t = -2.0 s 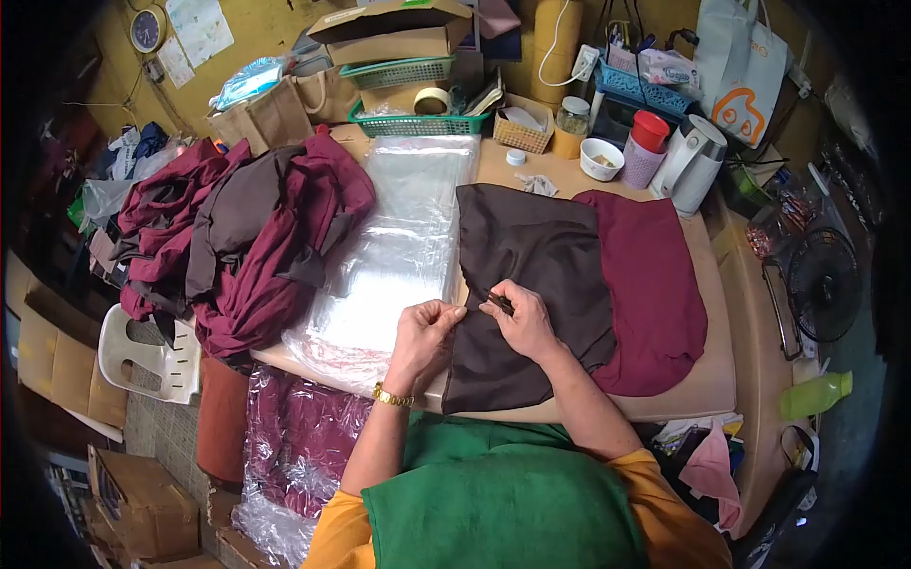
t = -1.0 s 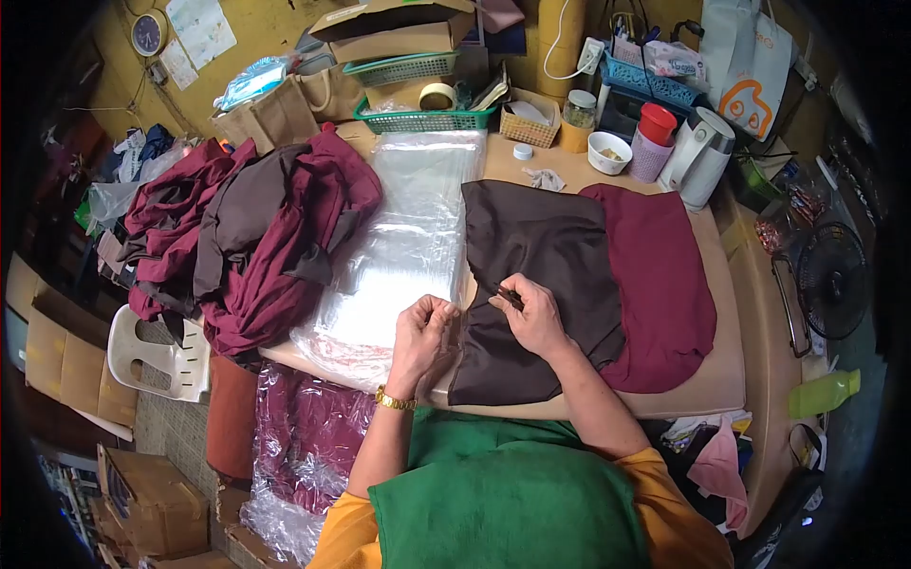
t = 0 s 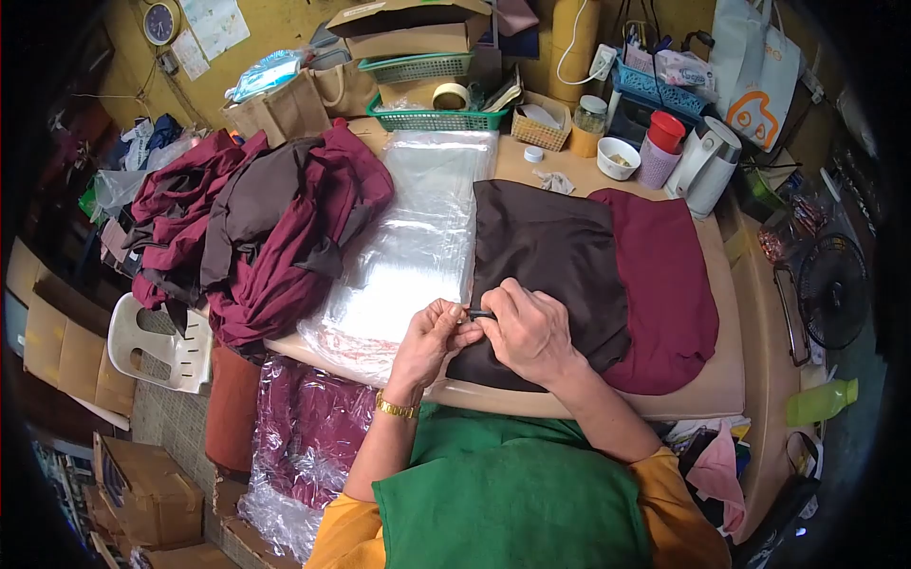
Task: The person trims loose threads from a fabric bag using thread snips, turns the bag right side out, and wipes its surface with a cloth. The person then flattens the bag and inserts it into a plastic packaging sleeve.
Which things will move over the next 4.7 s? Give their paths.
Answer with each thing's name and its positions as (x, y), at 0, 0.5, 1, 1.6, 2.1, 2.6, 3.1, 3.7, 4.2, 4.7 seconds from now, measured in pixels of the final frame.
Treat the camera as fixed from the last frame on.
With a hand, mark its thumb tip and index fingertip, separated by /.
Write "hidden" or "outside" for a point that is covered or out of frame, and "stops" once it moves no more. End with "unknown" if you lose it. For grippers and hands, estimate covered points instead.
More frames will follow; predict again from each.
maroon fabric bag with dark brown lining: (591, 289) (598, 276) (592, 267) (580, 269) (583, 271) (582, 271) (580, 274) stops
black thread snips: (483, 314) (522, 256) (497, 316) (493, 313) (473, 343) (518, 323) (512, 356) (504, 383) (470, 355) (482, 334)
left hand: (453, 305)/(462, 314) (500, 370)/(485, 386) (466, 345)/(466, 355) (435, 337)/(444, 345) (436, 342)/(444, 347) (440, 335)/(433, 319) (447, 339)/(446, 359) (431, 342)/(441, 358) (426, 343)/(444, 361) (445, 356)/(456, 370)
right hand: (487, 319)/(492, 309) (509, 253)/(522, 244) (474, 323)/(480, 323) (476, 336)/(487, 299) (474, 350)/(477, 323) (503, 322)/(509, 315) (493, 375)/(498, 345) (508, 385)/(503, 375) (477, 364)/(481, 348) (488, 344)/(495, 337)

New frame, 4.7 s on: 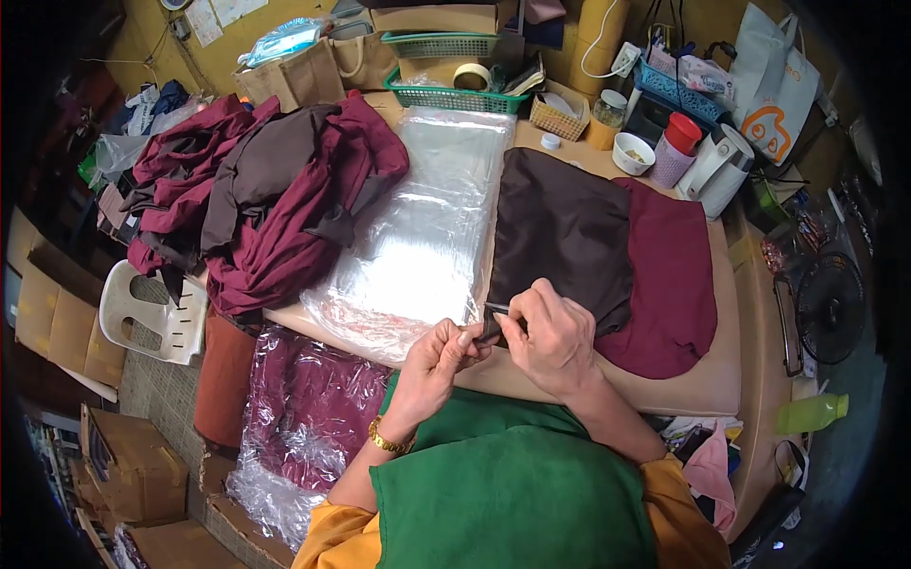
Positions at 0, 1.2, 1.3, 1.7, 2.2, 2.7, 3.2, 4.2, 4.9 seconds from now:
black thread snips: (504, 310) (479, 322) (472, 325) (468, 326) (465, 332) (530, 293) (492, 326) (529, 305) (497, 333)
left hand: (464, 331)/(472, 347) (418, 317)/(433, 330) (422, 318)/(435, 332) (427, 320)/(438, 335) (424, 320)/(435, 338) (475, 360)/(462, 335) (484, 343)/(467, 331) (467, 323)/(477, 328) (463, 321)/(479, 326)
right hand: (508, 322)/(518, 313) (480, 335)/(487, 308) (474, 333)/(482, 315) (475, 334)/(486, 327) (471, 340)/(484, 329) (514, 292)/(528, 282) (493, 334)/(496, 321) (511, 311)/(523, 298) (505, 348)/(508, 329)

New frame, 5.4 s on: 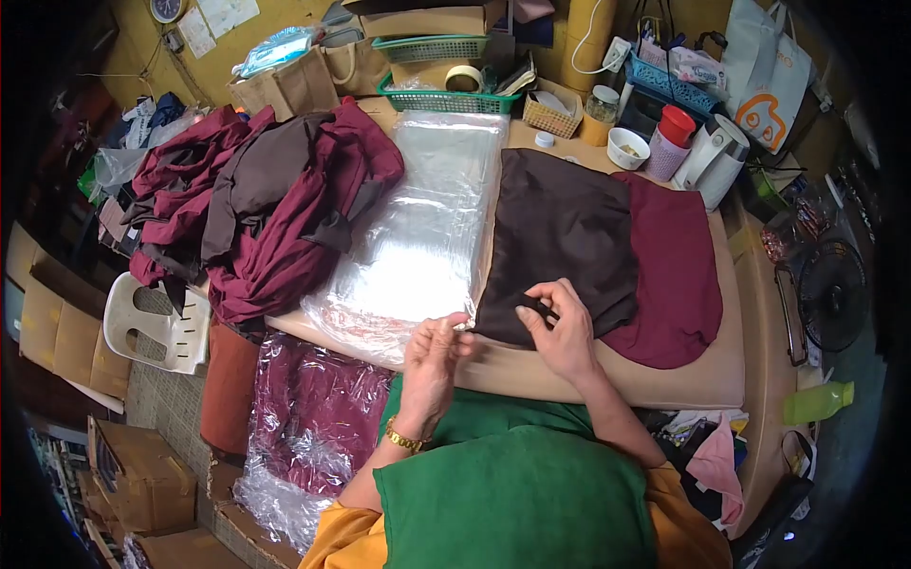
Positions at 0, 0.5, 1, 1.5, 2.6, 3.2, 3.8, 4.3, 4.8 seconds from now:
maroon fabric bag with dark brown lining: (604, 259) (604, 259) (604, 259) (604, 263) (599, 265) (598, 267) (611, 267) (614, 267) (625, 262)
black thread snips: (538, 306) (546, 312) (548, 314) (537, 316) (501, 313) (480, 337) (537, 249) (539, 254) (594, 234)
left hand: (446, 321)/(461, 328) (477, 332)/(472, 320) (473, 336)/(478, 348) (461, 337)/(466, 341) (454, 340)/(459, 345) (458, 346)/(461, 354) (511, 369)/(495, 377) (489, 309)/(479, 304) (538, 333)/(539, 317)
right hand: (523, 309)/(533, 298) (535, 315)/(537, 299) (543, 315)/(545, 303) (529, 324)/(527, 302) (500, 324)/(498, 304) (482, 343)/(476, 328) (526, 249)/(536, 251) (527, 256)/(534, 264) (573, 227)/(567, 242)

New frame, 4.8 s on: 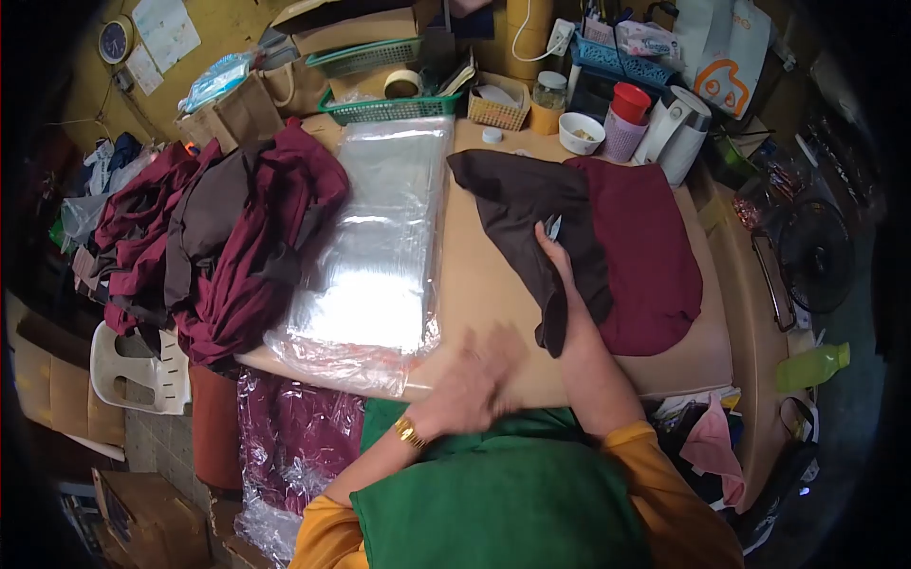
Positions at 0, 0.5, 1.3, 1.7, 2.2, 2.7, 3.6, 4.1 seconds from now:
maroon fabric bag with dark brown lining: (591, 252) (587, 256) (579, 256) (564, 271) (566, 272) (505, 310) (535, 318) (517, 292)
black thread snips: (552, 228) (516, 244) (510, 243) (461, 282) (423, 253) (560, 253) (533, 235) (520, 226)
left hand: (497, 345)/(495, 328) (469, 360)/(460, 379) (343, 330)/(324, 299) (426, 368)/(399, 325) (386, 392)/(383, 401) (498, 448)/(494, 431) (463, 356)/(461, 318) (437, 350)/(436, 323)
right hand: (530, 223)/(524, 240) (504, 234)/(507, 251) (498, 237)/(505, 252) (447, 282)/(458, 281) (424, 276)/(419, 246) (547, 253)/(540, 252) (499, 277)/(505, 249) (517, 238)/(525, 237)

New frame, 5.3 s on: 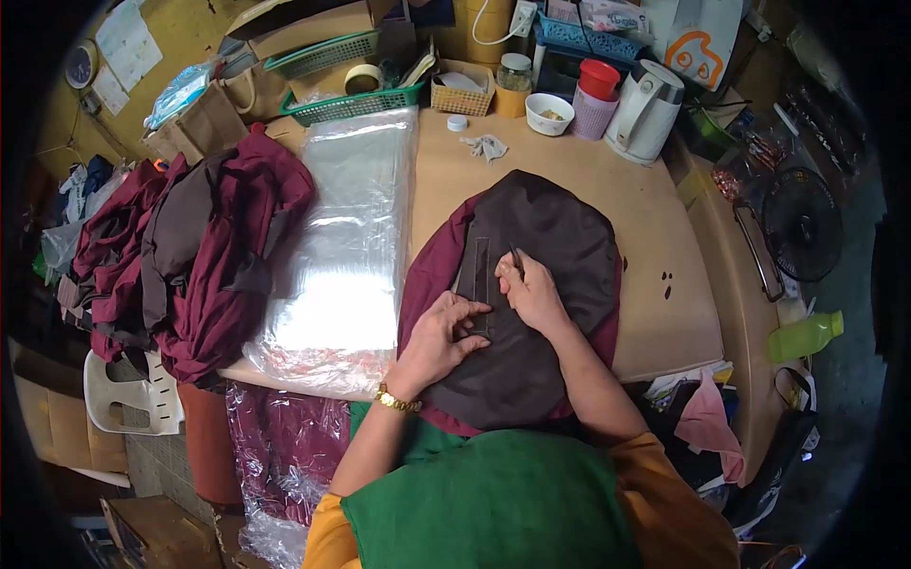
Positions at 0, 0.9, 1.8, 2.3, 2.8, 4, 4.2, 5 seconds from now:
maroon fabric bag with dark brown lining: (512, 302) (511, 299) (512, 303) (514, 302) (514, 303) (514, 301) (510, 297) (492, 307)
black thread snips: (515, 259) (511, 320) (520, 304) (509, 327) (509, 331) (440, 179) stops
left hand: (488, 344)/(489, 312) (475, 305)/(467, 314) (485, 335)/(481, 316) (482, 330)/(472, 324) (481, 327)/(472, 324) (395, 279)/(414, 277) (423, 304)/(443, 283) (522, 364)/(505, 286)
right hand: (504, 260)/(502, 271) (499, 330)/(506, 310) (506, 313)/(519, 300) (500, 339)/(518, 320) (497, 338)/(517, 325) (588, 316)/(602, 317) (573, 306)/(585, 305) (573, 266)/(593, 253)

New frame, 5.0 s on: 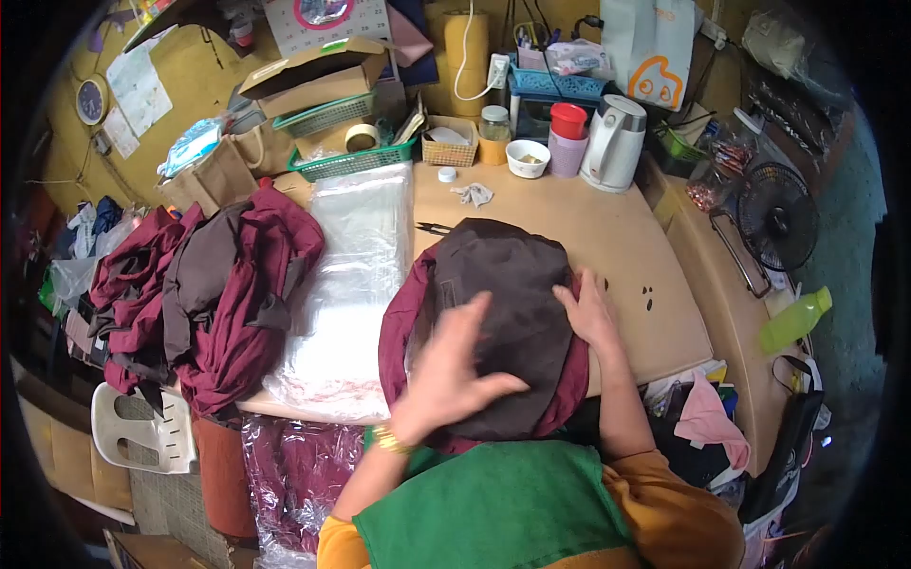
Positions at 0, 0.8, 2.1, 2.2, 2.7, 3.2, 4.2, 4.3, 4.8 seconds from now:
maroon fabric bag with dark brown lining: (488, 333) (457, 286) (479, 312) (479, 315) (483, 321) (475, 324) (469, 274) (455, 298) (454, 252)
left hand: (512, 368)/(491, 303) (438, 414)/(419, 417) (440, 317)/(433, 302) (469, 332)/(466, 312) (461, 345)/(464, 333) (451, 351)/(459, 335) (511, 370)/(523, 358) (517, 384)/(529, 371) (429, 332)/(417, 311)
right hand: (556, 290)/(573, 277) (447, 221)/(438, 160) (517, 405)/(509, 371) (505, 400)/(502, 360) (525, 421)/(529, 404) (511, 420)/(536, 402) (457, 300)/(453, 260) (457, 298)/(455, 259) (474, 266)/(475, 231)

